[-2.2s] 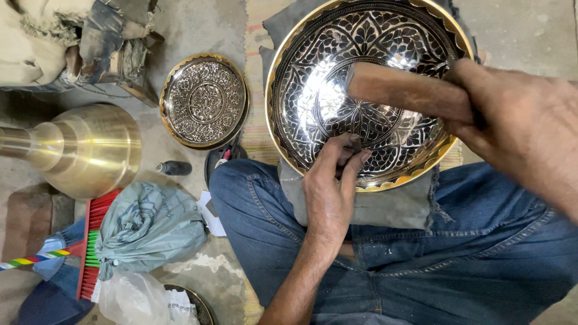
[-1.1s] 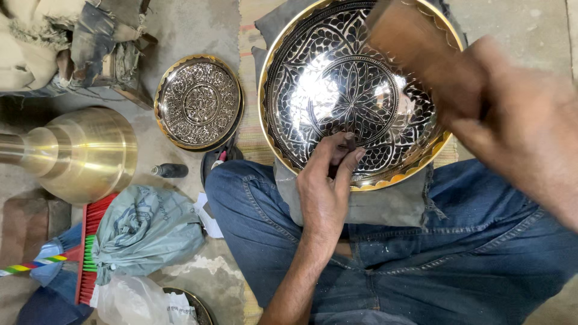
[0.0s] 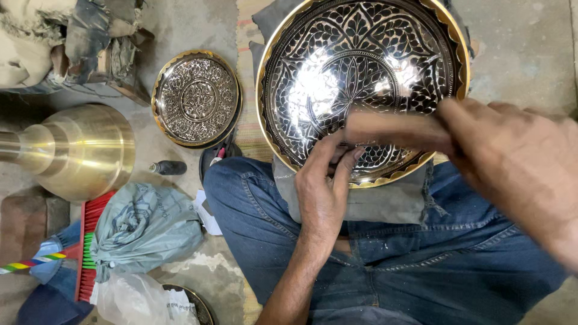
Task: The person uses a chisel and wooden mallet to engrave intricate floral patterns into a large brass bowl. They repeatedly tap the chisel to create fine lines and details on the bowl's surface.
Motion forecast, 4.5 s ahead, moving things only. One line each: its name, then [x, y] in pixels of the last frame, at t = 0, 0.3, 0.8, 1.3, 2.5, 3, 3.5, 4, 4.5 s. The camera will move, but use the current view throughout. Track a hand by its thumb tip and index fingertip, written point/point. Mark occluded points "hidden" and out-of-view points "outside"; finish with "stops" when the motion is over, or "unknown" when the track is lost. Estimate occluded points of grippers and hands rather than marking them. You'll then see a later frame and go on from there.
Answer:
wooden mallet: [402, 130] [403, 125] [401, 130] [404, 129] [398, 121] [403, 124] [401, 127] [399, 126] [402, 115]
right hand: [450, 142]/[465, 124] [440, 146]/[452, 129] [445, 145]/[459, 126] [440, 149]/[455, 131] [438, 125]/[448, 102] [446, 128]/[453, 108] [446, 136]/[449, 114] [438, 133]/[448, 112] [440, 153]/[451, 123]

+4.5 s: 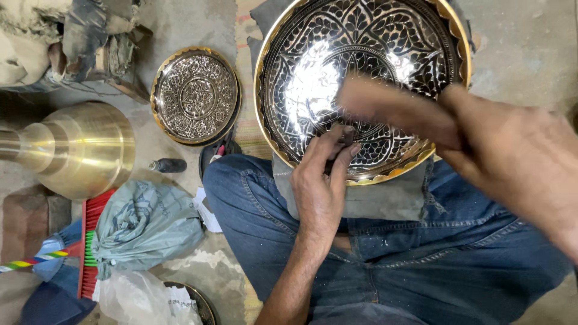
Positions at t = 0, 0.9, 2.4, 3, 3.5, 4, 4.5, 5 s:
wooden mallet: [402, 111] [405, 107] [402, 112] [403, 126] [402, 115] [409, 114] [416, 111] [432, 85]
small metal chisel: [342, 140] [343, 140] [345, 138] [342, 148] [338, 146] [341, 147] [345, 144] [358, 129]
left hand: [350, 150]/[345, 129] [354, 145]/[346, 134] [352, 148]/[347, 130] [352, 148]/[348, 128] [352, 142]/[344, 126] [356, 139]/[349, 119] [357, 140]/[351, 122] [364, 140]/[357, 122]
right hand: [440, 150]/[452, 119] [446, 120]/[452, 88] [450, 130]/[463, 116] [452, 130]/[461, 117] [453, 121]/[451, 89] [467, 115]/[459, 85] [474, 111]/[463, 85] [469, 111]/[470, 84]

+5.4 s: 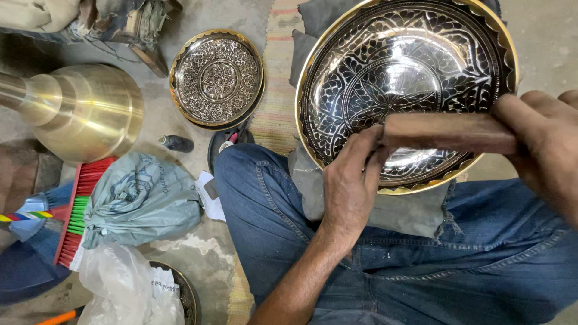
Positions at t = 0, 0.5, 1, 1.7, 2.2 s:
wooden mallet: [451, 133] [453, 132] [456, 127] [457, 132] [469, 119]
right hand: [506, 142]/[503, 121] [512, 141]/[507, 123] [496, 153]/[499, 132] [504, 158]/[501, 134] [491, 155]/[495, 127]

